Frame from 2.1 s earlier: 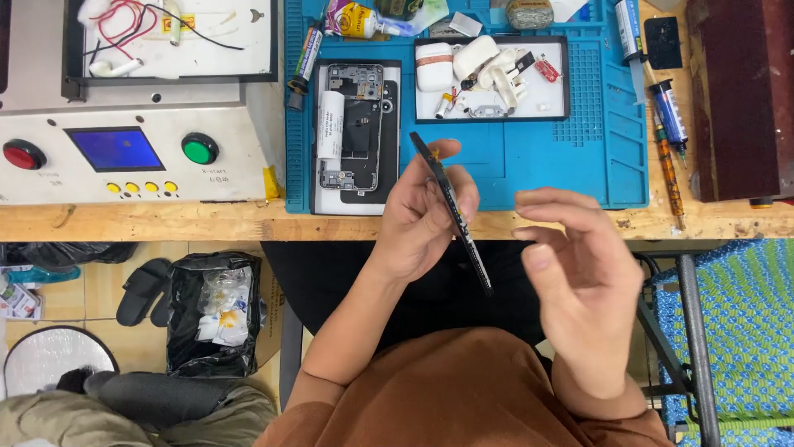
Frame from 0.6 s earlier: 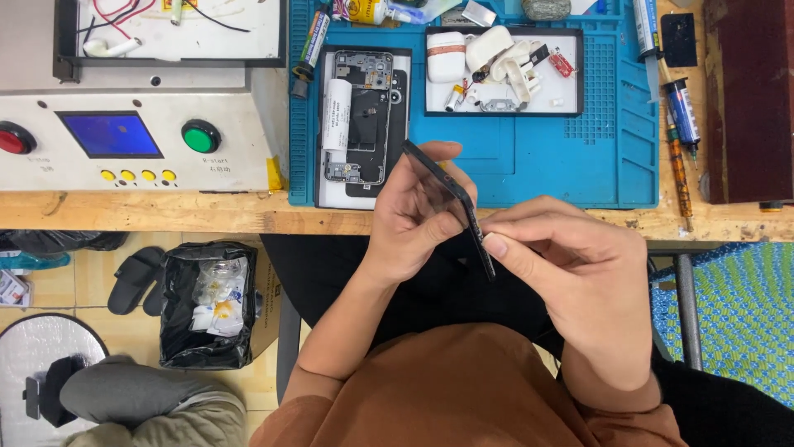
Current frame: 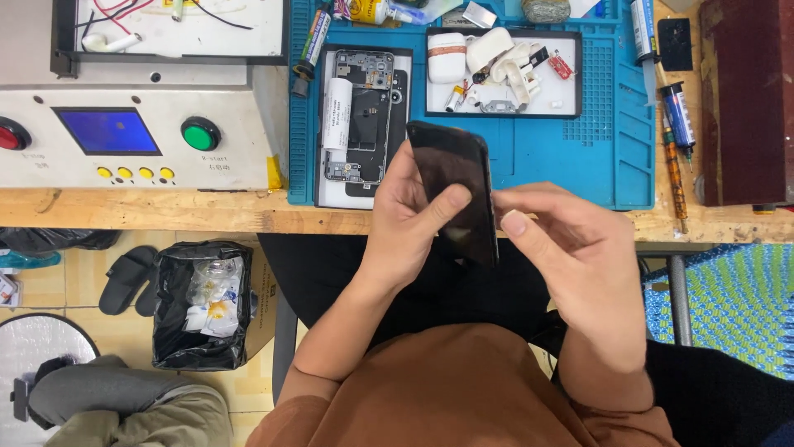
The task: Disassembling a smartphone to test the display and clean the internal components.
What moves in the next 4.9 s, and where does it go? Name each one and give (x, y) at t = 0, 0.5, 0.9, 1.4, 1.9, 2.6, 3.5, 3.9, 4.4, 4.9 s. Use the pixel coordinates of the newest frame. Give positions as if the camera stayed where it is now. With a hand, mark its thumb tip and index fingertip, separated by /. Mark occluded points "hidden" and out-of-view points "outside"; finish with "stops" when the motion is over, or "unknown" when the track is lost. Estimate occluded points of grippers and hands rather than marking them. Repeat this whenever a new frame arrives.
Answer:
black smartphone with exposed back: (454, 192) (469, 165) (459, 155) (461, 153) (472, 163) (471, 162) (473, 169) (468, 165) (475, 171) (474, 171)
left hand: (464, 190)/(453, 143) (410, 147)/(453, 116) (418, 130)/(498, 133) (418, 126)/(497, 139) (430, 145)/(482, 139) (429, 144)/(505, 151) (433, 151)/(484, 148) (429, 146)/(498, 145) (437, 152)/(509, 155) (437, 154)/(509, 158)
right hand: (504, 219)/(494, 199) (499, 196)/(500, 200) (521, 181)/(509, 183) (480, 267)/(465, 208) (490, 223)/(475, 145) (498, 276)/(469, 214) (546, 253)/(505, 179) (507, 294)/(484, 227) (528, 223)/(518, 141) (577, 253)/(554, 190)

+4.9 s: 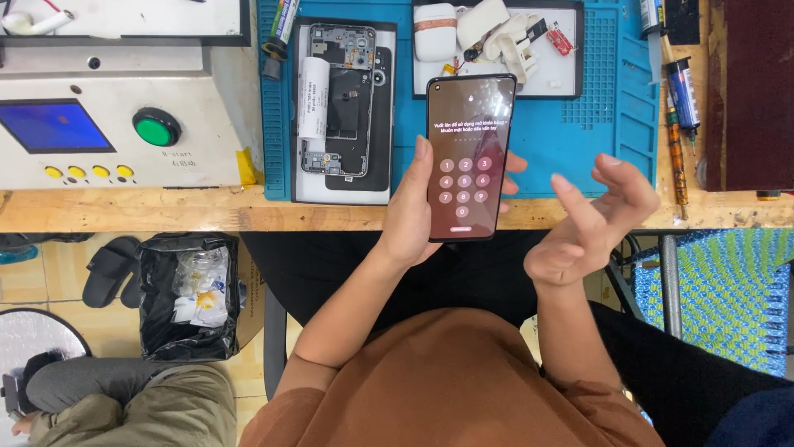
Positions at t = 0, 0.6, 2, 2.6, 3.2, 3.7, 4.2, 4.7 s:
black smartphone with exposed back: (468, 158) (477, 156) (537, 152) (516, 179) (522, 172) (524, 170) (522, 171) (479, 109)
left hand: (426, 140)/(505, 141) (445, 144)/(504, 141) (430, 223)/(424, 120) (429, 253)/(403, 157) (437, 245)/(413, 150) (438, 242)/(413, 149) (440, 245)/(410, 149) (438, 122)/(470, 61)
right hand: (579, 246)/(554, 176) (563, 185)/(562, 141) (592, 210)/(511, 165) (598, 221)/(506, 204) (606, 217)/(511, 181) (611, 218)/(527, 149) (609, 218)/(523, 146) (454, 175)/(518, 122)

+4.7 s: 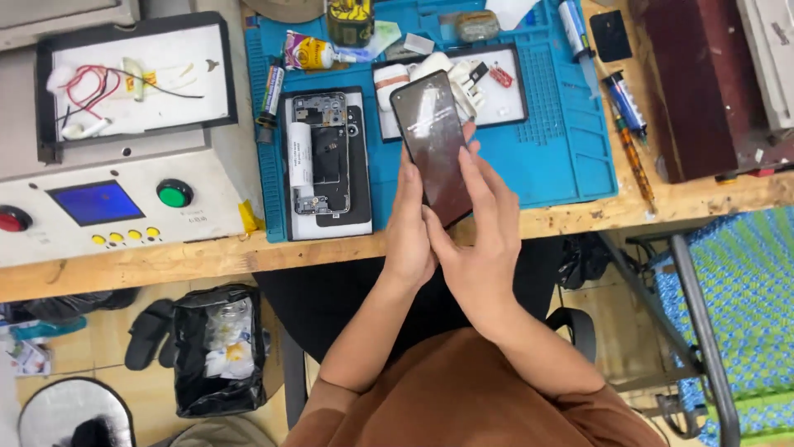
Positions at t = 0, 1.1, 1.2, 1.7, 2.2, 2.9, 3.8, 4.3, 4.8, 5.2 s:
black smartphone with exposed back: (437, 147) (433, 165) (434, 165) (434, 166) (439, 169) (437, 166) stops
left hand: (400, 162)/(426, 109) (399, 162)/(442, 140) (399, 166)/(442, 138) (397, 164)/(455, 141) (404, 170)/(445, 142) (404, 166)/(436, 134) (408, 156)/(440, 127) (403, 155)/(442, 121) stops
right hand: (429, 204)/(469, 153) (466, 236)/(456, 176) (478, 237)/(466, 170) (468, 274)/(452, 213) (445, 251)/(427, 176) (483, 274)/(466, 193) (467, 279)/(450, 210) (573, 190)/(547, 113) (519, 198)/(502, 132) (511, 200)/(494, 139)

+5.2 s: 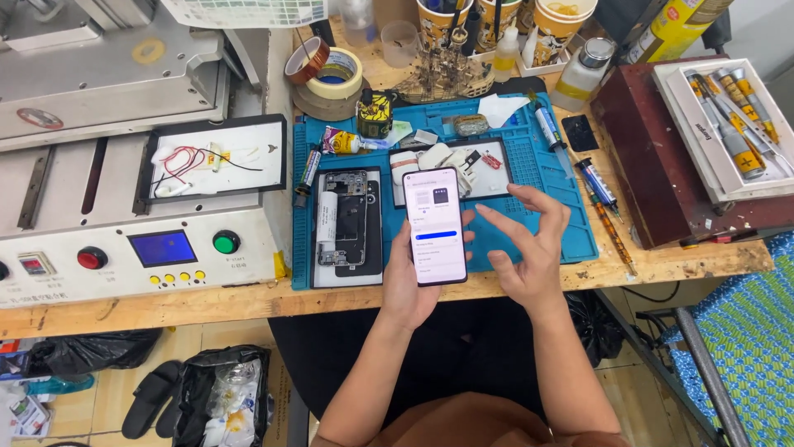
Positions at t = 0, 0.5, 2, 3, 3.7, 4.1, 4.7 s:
left hand: (408, 222)/(436, 197) (408, 221)/(438, 202) (410, 227)/(435, 203) (411, 229)/(437, 215) (410, 231)/(444, 213) (408, 230)/(444, 210) (411, 233)/(439, 216)
right hand: (491, 255)/(477, 209) (470, 273)/(460, 230) (459, 340)/(445, 292) (451, 280)/(445, 239) (431, 280)/(420, 221) (430, 278)/(418, 221) (434, 252)/(426, 194)

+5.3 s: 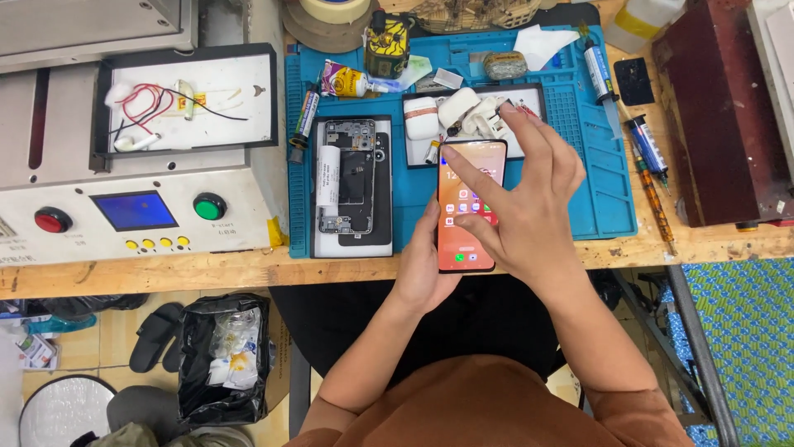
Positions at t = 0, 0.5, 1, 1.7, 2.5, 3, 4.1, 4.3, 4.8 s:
right hand: (453, 220)/(444, 150) (470, 204)/(463, 149) (476, 207)/(482, 153) (461, 216)/(464, 158) (443, 222)/(442, 166) (444, 275)/(441, 213) (458, 304)/(454, 249) (453, 318)/(443, 265) (466, 307)/(464, 252)

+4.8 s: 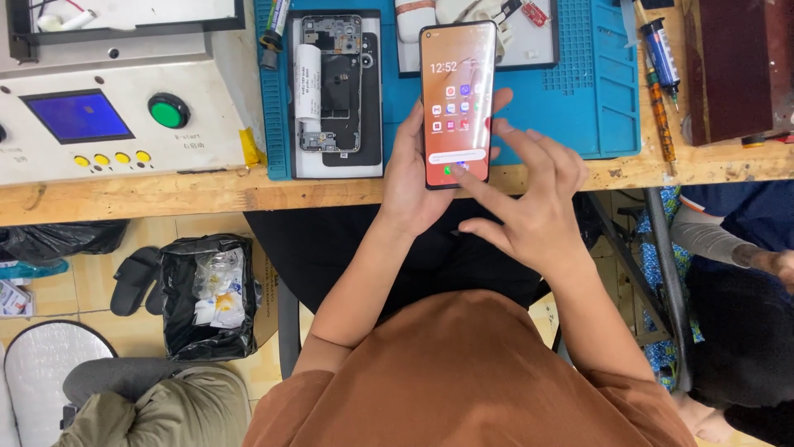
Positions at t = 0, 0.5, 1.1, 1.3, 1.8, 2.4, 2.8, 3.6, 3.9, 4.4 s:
left hand: (424, 101)/(476, 76) (424, 101)/(475, 79) (423, 101)/(473, 78) (428, 102)/(478, 76) (428, 106)/(465, 79) (426, 106)/(460, 85) (425, 103)/(466, 83) (427, 103)/(471, 79) stops
right hand: (459, 226)/(458, 168) (480, 223)/(477, 162) (489, 229)/(485, 171) (493, 207)/(488, 141) (494, 135)/(501, 67) (465, 103)/(466, 46) (428, 103)/(435, 39) (457, 129)/(459, 72) (457, 166)/(460, 115) (441, 238)/(436, 181)

